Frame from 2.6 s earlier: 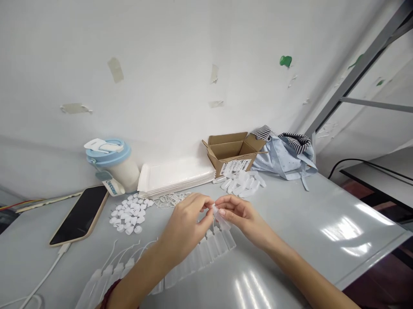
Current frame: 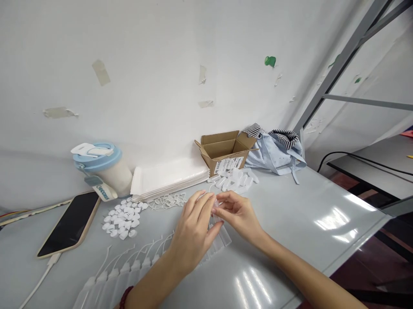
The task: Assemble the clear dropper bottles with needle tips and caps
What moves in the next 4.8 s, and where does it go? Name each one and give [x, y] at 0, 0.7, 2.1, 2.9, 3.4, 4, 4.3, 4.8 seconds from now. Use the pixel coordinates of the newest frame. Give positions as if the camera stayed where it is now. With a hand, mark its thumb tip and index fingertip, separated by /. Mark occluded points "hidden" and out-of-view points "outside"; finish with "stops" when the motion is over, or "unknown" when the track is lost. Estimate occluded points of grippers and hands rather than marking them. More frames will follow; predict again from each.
clear dropper bottle: [215, 215] hidden [229, 231] stops
clear dropper bottle: hidden hidden hidden [239, 183] [248, 179] [186, 225] [186, 230] [188, 226]
white needle tip: [214, 199] hidden [219, 215] [219, 215] [219, 215] hidden hidden hidden
white needle tip: hidden hidden [183, 200] [163, 208] [154, 219] [173, 224] stops
left hand: [217, 217]/[219, 197] [233, 235]/[233, 224] [181, 203]/[185, 202] [164, 209]/[165, 207] [153, 219]/[153, 215] [169, 228]/[171, 228] [169, 230]/[171, 229] [168, 235]/[173, 233]
right hand: [212, 209]/[215, 202] [255, 165]/[244, 182] [233, 184]/[228, 175] [232, 183]/[230, 173] [242, 175]/[236, 164] [193, 229]/[184, 218] [191, 236]/[183, 224] [195, 232]/[186, 223]

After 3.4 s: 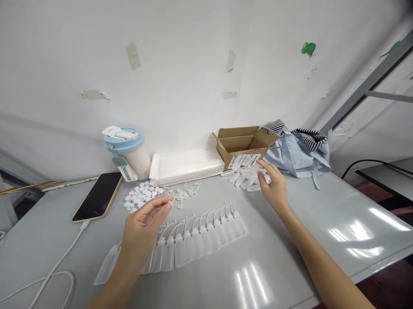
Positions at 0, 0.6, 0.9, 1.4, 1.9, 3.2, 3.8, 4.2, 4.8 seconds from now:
clear dropper bottle: [266, 177] [204, 213] [202, 218] [205, 215] [206, 219] [217, 219] [240, 195] [247, 216] hidden
white needle tip: [171, 203] [192, 210] [192, 211] [192, 211] [194, 217] [212, 194] [235, 178] hidden hidden
left hand: [171, 203]/[170, 199] [186, 213]/[187, 213] [186, 214]/[188, 214] [186, 219]/[191, 218] [191, 222]/[194, 220] [213, 227]/[220, 208] [239, 200]/[248, 190] [250, 223]/[254, 211] [249, 230]/[247, 222]
right hand: [259, 172]/[254, 160] [208, 217]/[202, 206] [207, 224]/[200, 211] [211, 221]/[202, 210] [211, 225]/[202, 213] [221, 212]/[205, 211] [244, 188]/[231, 193] [262, 177]/[256, 177] [263, 176]/[255, 177]

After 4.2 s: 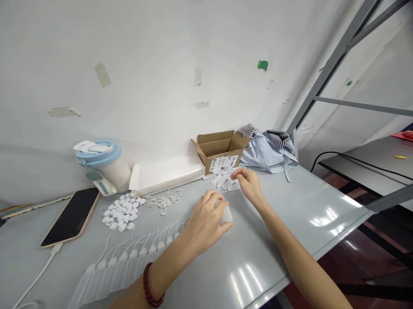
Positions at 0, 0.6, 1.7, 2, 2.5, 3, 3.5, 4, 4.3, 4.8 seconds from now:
clear dropper bottle: hidden hidden [238, 183] [238, 188] [238, 187] [194, 217] [189, 227] [190, 228] [192, 226] [192, 218]
white needle tip: hidden hidden hidden [163, 214] [150, 195] [174, 208] [178, 212] [181, 214] [183, 210] [183, 201]
left hand: [228, 220]/[230, 208] [229, 228]/[227, 220] [153, 213]/[156, 210] [160, 223]/[168, 220] [139, 214]/[153, 201] [168, 231]/[177, 211] [177, 239]/[182, 213] [175, 243]/[183, 219] [177, 246]/[187, 226] [175, 241]/[184, 224]
right hand: [237, 177]/[232, 177] [238, 176]/[232, 177] [240, 184]/[233, 183] [245, 188]/[235, 185] [240, 192]/[233, 187] [196, 225]/[189, 217] [191, 236]/[183, 220] [193, 238]/[183, 217] [193, 234]/[183, 217] [194, 228]/[188, 213]

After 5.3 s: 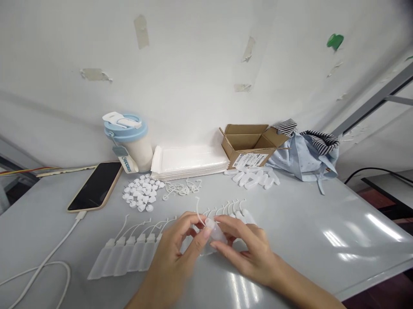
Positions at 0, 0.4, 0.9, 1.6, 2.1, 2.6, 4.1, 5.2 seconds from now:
clear dropper bottle: [217, 233] [213, 232] [223, 217] hidden hidden hidden [259, 222] [259, 222]
clear dropper bottle: hidden hidden hidden hidden hidden hidden [264, 182] [255, 189]
white needle tip: [199, 213] [207, 206] [218, 191] hidden hidden hidden [247, 204] [247, 204]
left hand: [208, 226]/[212, 223] [203, 225]/[208, 217] [226, 225]/[234, 206] [259, 227]/[262, 217] [259, 230]/[260, 222] [260, 232]/[261, 224] [167, 201]/[172, 197] [169, 196]/[170, 194]
right hand: [216, 243]/[214, 220] [216, 241]/[210, 217] [232, 214]/[224, 203] [292, 167]/[270, 179] [283, 168]/[267, 181] [281, 169]/[266, 181] [260, 183]/[253, 178] [256, 188]/[245, 182]

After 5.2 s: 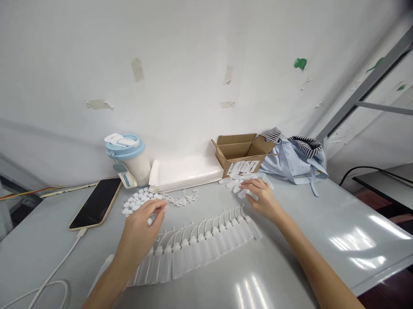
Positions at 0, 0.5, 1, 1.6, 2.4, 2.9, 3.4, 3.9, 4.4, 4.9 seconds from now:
clear dropper bottle: [249, 195] [246, 195] [210, 218] [207, 230] [192, 287] [187, 303] [192, 302] outside outside outside
white needle tip: [165, 203] [162, 197] [193, 214] [202, 218] [180, 275] [175, 288] [181, 276] [181, 286] [164, 284] [162, 291]
left hand: [165, 207]/[167, 206] [160, 206]/[165, 200] [189, 213]/[191, 212] [198, 232]/[204, 216] [171, 298]/[177, 299] outside/[173, 297] outside outside outside outside
right hand: [250, 194]/[239, 189] [249, 196]/[237, 193] [214, 224]/[218, 218] [205, 241]/[202, 216] outside/[180, 277] outside/[173, 293] outside/[182, 289] outside/[182, 303] [219, 279]/[214, 273] [234, 249]/[230, 246]

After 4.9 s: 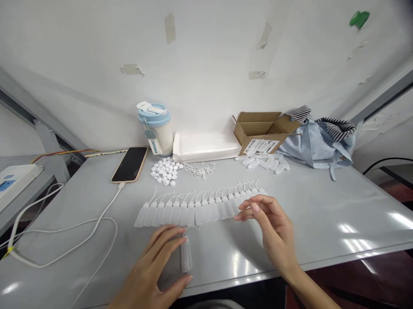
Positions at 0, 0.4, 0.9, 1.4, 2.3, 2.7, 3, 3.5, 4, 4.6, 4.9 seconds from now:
clear dropper bottle: hidden hidden [254, 164] [255, 162] [222, 185] [224, 187] [224, 185] [229, 191] [205, 255] [201, 270] [199, 259]
white needle tip: hidden hidden [209, 180] [192, 163] [216, 176] [219, 177] [219, 171] [226, 168] [203, 223] [201, 236] [199, 229]
left hand: [181, 262]/[187, 239] [188, 180]/[193, 178] [210, 179]/[208, 187] [190, 168]/[193, 163] [209, 185]/[219, 179] [214, 192]/[227, 182] [214, 191]/[227, 180] [225, 200]/[228, 179] [200, 258]/[204, 239] [195, 276]/[202, 252] [193, 264]/[201, 245]
right hand: [254, 204]/[250, 202] [257, 151]/[256, 151] [262, 164]/[251, 163] [261, 165]/[251, 161] [225, 193]/[218, 176] [226, 193]/[217, 176] [228, 190]/[220, 176] [236, 193]/[221, 178] [229, 197]/[221, 200] [230, 192]/[224, 195] [229, 193]/[223, 195]

